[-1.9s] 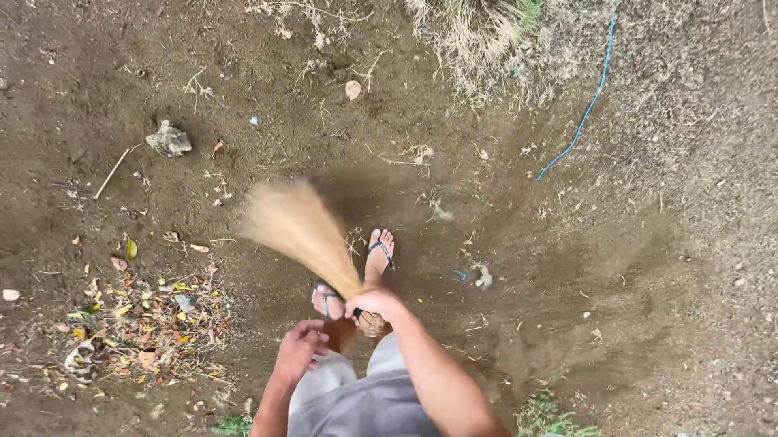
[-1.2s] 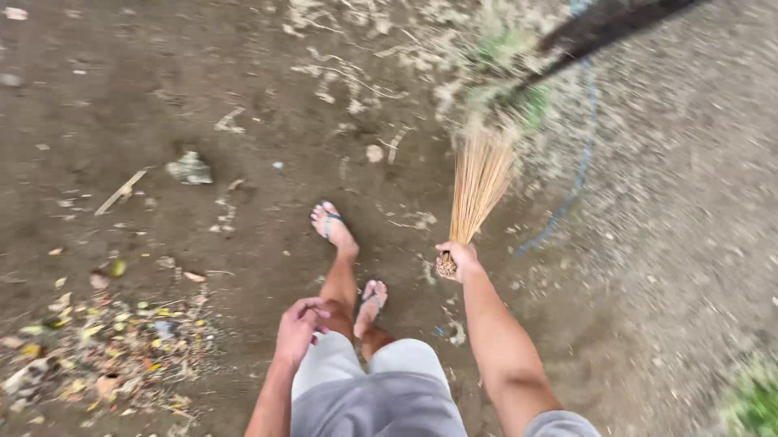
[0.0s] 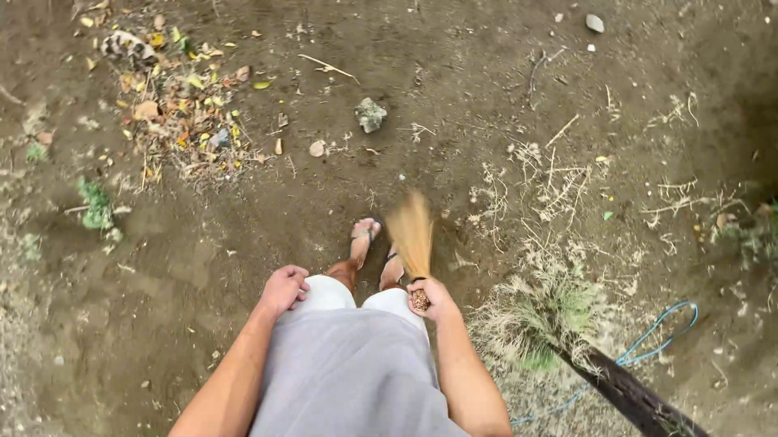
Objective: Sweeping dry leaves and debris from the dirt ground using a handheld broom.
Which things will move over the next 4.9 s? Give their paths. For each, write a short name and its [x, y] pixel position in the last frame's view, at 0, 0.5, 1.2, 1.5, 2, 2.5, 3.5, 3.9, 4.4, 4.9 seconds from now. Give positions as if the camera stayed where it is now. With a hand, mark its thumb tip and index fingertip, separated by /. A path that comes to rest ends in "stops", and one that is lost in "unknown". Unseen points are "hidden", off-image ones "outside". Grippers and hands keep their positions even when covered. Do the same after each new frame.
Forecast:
straw stick broom: [413, 249] [422, 225] [279, 147] [208, 113] [289, 156] [495, 287] [680, 273] [755, 336] [733, 314] [712, 286]
left hand: [301, 275]/[307, 273] [266, 273]/[275, 270] [159, 249]/[173, 246] [159, 247]/[174, 245] [193, 211]/[204, 212] [345, 172]/[353, 176] [595, 140]/[589, 148] [601, 176]/[591, 179] [666, 221]/[654, 221] [649, 228]/[637, 229]
right hand: [409, 286]/[413, 281] [426, 265]/[429, 263] [285, 193]/[289, 193] [222, 146]/[229, 150] [314, 213]/[320, 206] [456, 315]/[461, 316] [653, 319]/[647, 314] [738, 357]/[730, 358] [732, 364]/[727, 360] [715, 349]/[701, 345]

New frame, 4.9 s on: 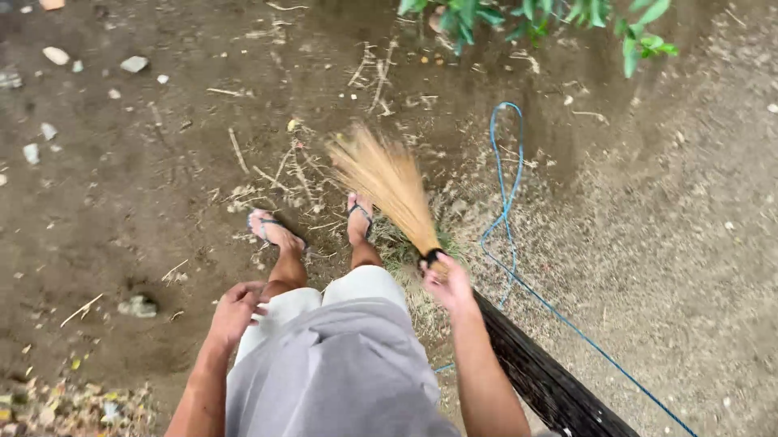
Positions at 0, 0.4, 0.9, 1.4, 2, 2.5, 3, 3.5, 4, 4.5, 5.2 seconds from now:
straw stick broom: [399, 200] [350, 184] [305, 180] [293, 126] [416, 41] [358, 38] [281, 30] [205, 84] outside outside outside
left hand: [254, 293]/[264, 286] [237, 307]/[247, 297] [176, 319]/[188, 307] [183, 268]/[196, 260] [317, 157]/[324, 151] [310, 176]/[319, 166] [275, 166]/[284, 156] [233, 178]/[240, 169] [206, 159]/[211, 150] [99, 103]/[103, 95] [210, 79]/[212, 74]
right hand: [440, 255]/[436, 255] [362, 222]/[363, 223] [284, 209]/[284, 209] [339, 187]/[335, 189] [439, 87]/[442, 66] [407, 102]/[413, 77] [308, 61]/[317, 59] [227, 96]/[234, 104] outside outside [6, 70]/[16, 71]

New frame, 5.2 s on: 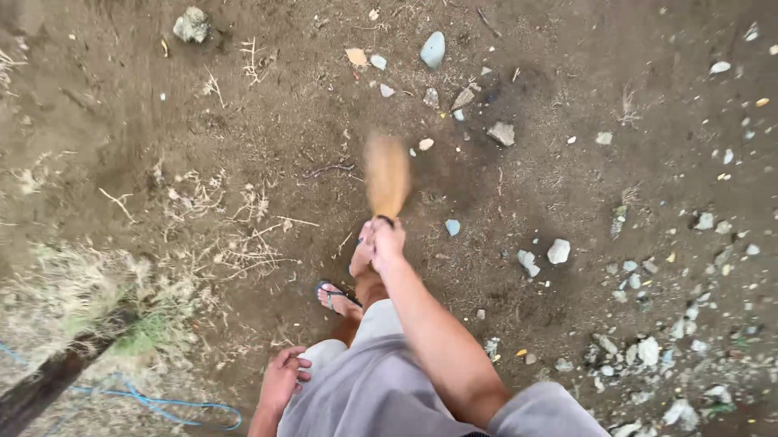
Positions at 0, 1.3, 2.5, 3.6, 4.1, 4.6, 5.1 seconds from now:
straw stick broom: [387, 185] [299, 248] [420, 150] outside outside outside outside
left hand: [294, 359]/[304, 348] [284, 370]/[294, 356] [277, 168]/[290, 165] [208, 84]/[226, 88] outside outside [244, 11]/[257, 17]
right hand: [375, 220]/[375, 219] [338, 262]/[336, 264] [402, 175]/[401, 178] [413, 20]/[416, 26] outside outside outside

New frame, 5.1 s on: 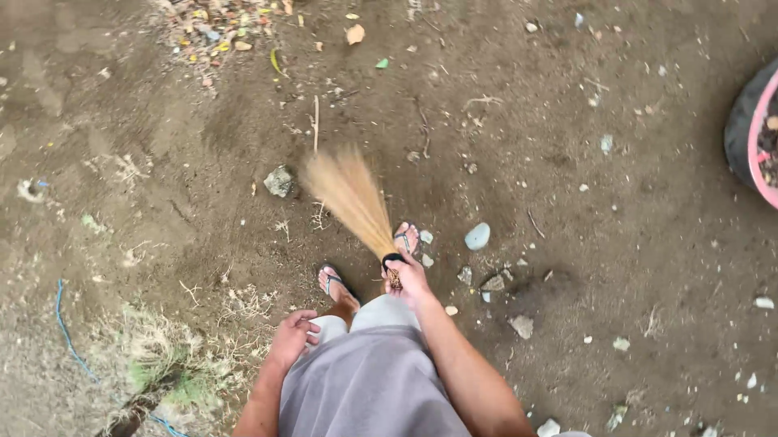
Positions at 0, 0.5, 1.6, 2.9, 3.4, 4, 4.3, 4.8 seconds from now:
straw stick broom: [360, 212] [337, 155] [276, 118] [162, 49] [136, 76] [201, 30] [88, 22] outside
pile of dry leaves and debris: [221, 27] [221, 27] [221, 27] [221, 27] [221, 27] [221, 27] [221, 27] outside
left hand: [307, 324]/[316, 315] [262, 328]/[267, 315] [185, 297]/[197, 286] [214, 87]/[228, 94] [182, 77]/[184, 82] [212, 50]/[226, 63] [121, 68]/[130, 75] outside
right hand: [389, 260]/[395, 243] [349, 213]/[370, 193] [287, 138]/[288, 141] [217, 81]/[215, 90] [232, 112]/[244, 116] [200, 120]/[212, 120] [167, 55]/[177, 60] outside

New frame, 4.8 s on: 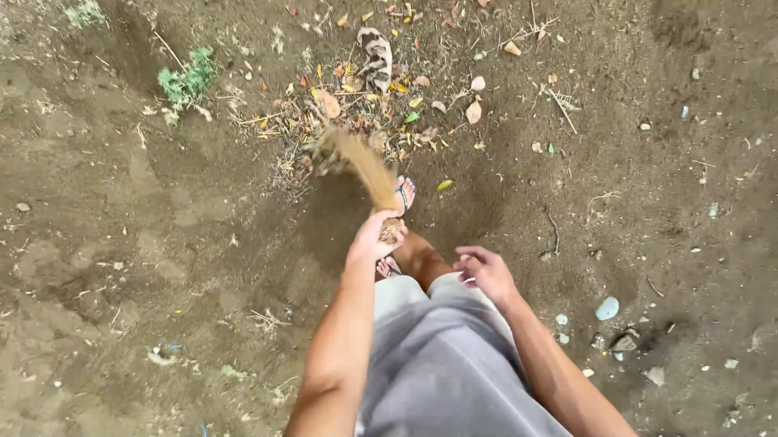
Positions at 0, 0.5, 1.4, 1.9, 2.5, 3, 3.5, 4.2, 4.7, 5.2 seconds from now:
straw stick broom: [371, 176] [315, 222] [254, 227] [253, 174] [211, 144] [282, 90] [309, 32] [162, 8] outside outside
pile of dry leaves and debris: [346, 124] [367, 53] [367, 53] [367, 53] [367, 53] [367, 53] outside outside stops
left hand: [395, 217]/[396, 219] [350, 243]/[347, 246] [293, 230]/[295, 234] [283, 187]/[280, 177] [236, 190]/[226, 176] [300, 147]/[291, 144] [318, 101]/[311, 90] [179, 98]/[163, 71] [178, 32]/[149, 3] [168, 19]/outside
right hand: [466, 262]/[457, 254] [447, 250]/[439, 249] [404, 261]/[398, 258] [336, 244]/[333, 240] [342, 183]/[337, 181] [355, 147]/[350, 149] [357, 151]/[353, 151] [284, 104]/[285, 108] [268, 79]/[269, 84] [261, 81]/[265, 86]

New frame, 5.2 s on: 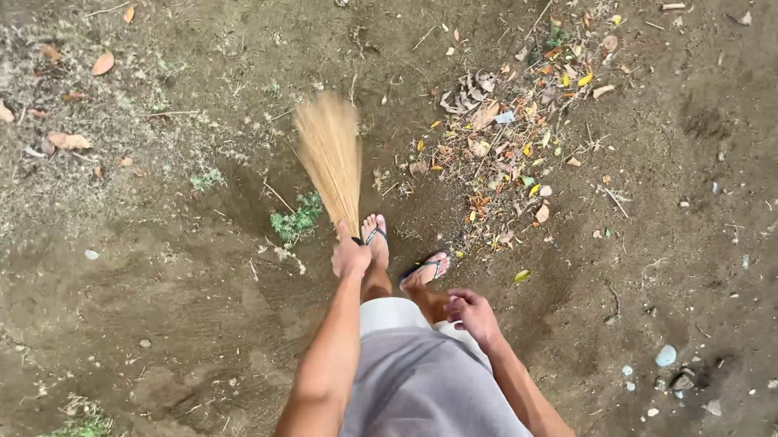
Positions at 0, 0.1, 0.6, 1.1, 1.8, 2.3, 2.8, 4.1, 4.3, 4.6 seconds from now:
straw stick broom: [337, 174] [354, 176] [384, 184] [440, 163] [526, 132] [530, 144] [508, 155] [506, 262] [531, 283] [524, 247]
pile of dry leaves and debris: [503, 148] [503, 148] [503, 148] [515, 139] [536, 137] stops
left hand: [362, 247]/[340, 215] [368, 241]/[344, 215] [381, 265]/[358, 230] [454, 212]/[441, 203] [529, 188]/[519, 177] [512, 194]/[496, 202] [514, 248]/[505, 236] [474, 254]/[471, 239] [487, 242]/[484, 231] [467, 200]/[463, 198]
right hand: [456, 299]/[449, 294] [458, 298]/[449, 293] [459, 296]/[452, 292] [477, 280]/[466, 274] [545, 263]/[533, 256] [567, 246]/[553, 225] [529, 211]/[527, 204] [471, 274]/[465, 277] [483, 323]/[481, 322] [483, 226]/[482, 230]

